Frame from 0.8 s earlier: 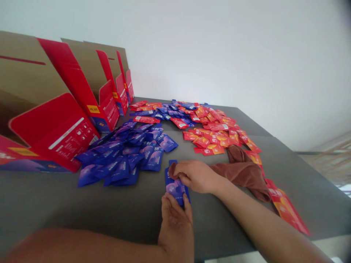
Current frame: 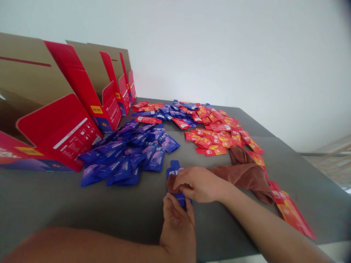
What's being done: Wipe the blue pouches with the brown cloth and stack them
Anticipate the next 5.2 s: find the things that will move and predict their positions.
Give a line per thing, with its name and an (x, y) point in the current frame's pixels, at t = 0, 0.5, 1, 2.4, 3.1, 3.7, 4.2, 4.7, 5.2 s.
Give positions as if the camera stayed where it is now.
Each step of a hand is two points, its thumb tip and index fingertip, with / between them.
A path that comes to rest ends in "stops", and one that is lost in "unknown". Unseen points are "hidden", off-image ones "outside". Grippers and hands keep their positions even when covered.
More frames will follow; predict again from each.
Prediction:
right hand: (183, 188)/(175, 192) (182, 187)/(174, 190) (181, 185)/(173, 188) (184, 187)/(176, 191) (185, 174)/(178, 176) (190, 175)/(184, 177) (188, 173)/(182, 177) (184, 181)/(177, 183) (186, 180)/(178, 183)

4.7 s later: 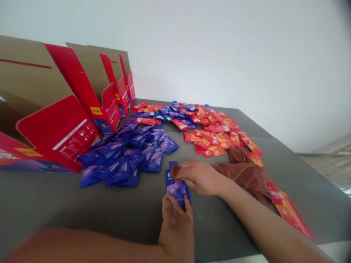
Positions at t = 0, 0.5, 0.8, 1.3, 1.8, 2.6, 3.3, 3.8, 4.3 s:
blue pouch: (177, 186) (177, 186) (177, 186) (178, 186) (177, 186) (177, 185) (178, 184) (156, 174) (145, 161)
left hand: (178, 214)/(184, 198) (178, 214)/(184, 198) (179, 215)/(185, 199) (179, 217)/(184, 201) (179, 216)/(185, 200) (177, 215)/(184, 199) (195, 207)/(196, 194) (180, 194)/(171, 170) (169, 184)/(162, 162)
right hand: (183, 182)/(177, 184) (185, 180)/(178, 183) (186, 186)/(177, 190) (184, 186)/(177, 191) (181, 182)/(174, 185) (185, 170)/(180, 171) (191, 158)/(185, 159) (190, 161)/(185, 164) unknown

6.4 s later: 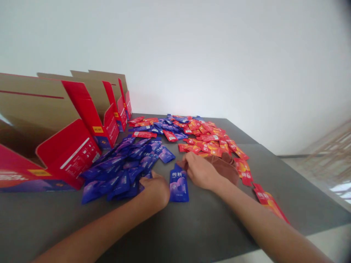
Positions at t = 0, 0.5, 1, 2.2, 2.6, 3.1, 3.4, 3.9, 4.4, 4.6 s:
brown cloth: (223, 169) (219, 167) (218, 167) (216, 166) (213, 168) (213, 169) (215, 166) (215, 166) (215, 165) (213, 168)
blue pouch: (178, 185) (179, 187) (179, 187) (180, 199) (180, 201) stops
right hand: (191, 168)/(186, 164) (182, 177)/(177, 177) (181, 178)/(176, 178) (181, 182)/(175, 182) (181, 194)/(175, 196) (181, 197)/(174, 199) (184, 190)/(176, 191) (183, 189)/(177, 190) (184, 186)/(177, 187) (181, 199)/(174, 201)

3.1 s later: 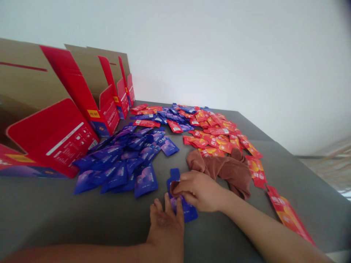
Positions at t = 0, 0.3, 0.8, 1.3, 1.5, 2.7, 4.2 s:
right hand: (183, 195)/(175, 197) (186, 187)/(178, 187) (186, 186)/(178, 187) (187, 183)/(179, 183) (183, 198)/(175, 199) (184, 189)/(176, 190) (186, 187)/(178, 188)

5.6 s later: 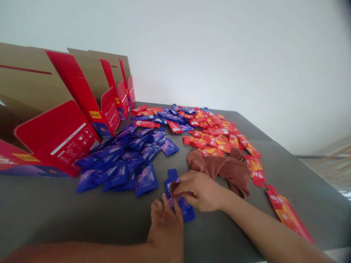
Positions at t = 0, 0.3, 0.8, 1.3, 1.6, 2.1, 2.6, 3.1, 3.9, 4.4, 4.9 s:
right hand: (183, 193)/(175, 195) (186, 181)/(178, 182) (185, 182)/(177, 181) (185, 184)/(177, 186) (187, 193)/(180, 198) (191, 197)/(183, 202) (193, 198)/(186, 206) (186, 183)/(177, 183) (181, 194)/(174, 195) stops

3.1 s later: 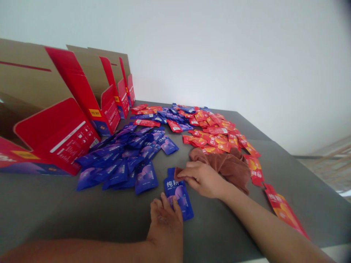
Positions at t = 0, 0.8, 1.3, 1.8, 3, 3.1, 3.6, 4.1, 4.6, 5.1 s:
right hand: (186, 182)/(177, 182) (181, 192)/(174, 194) (183, 195)/(175, 198) (181, 195)/(173, 196) (180, 191)/(174, 192) (183, 182)/(176, 181) (182, 184)/(175, 184) (183, 190)/(175, 193) (182, 191)/(174, 192) (181, 194)/(173, 197)

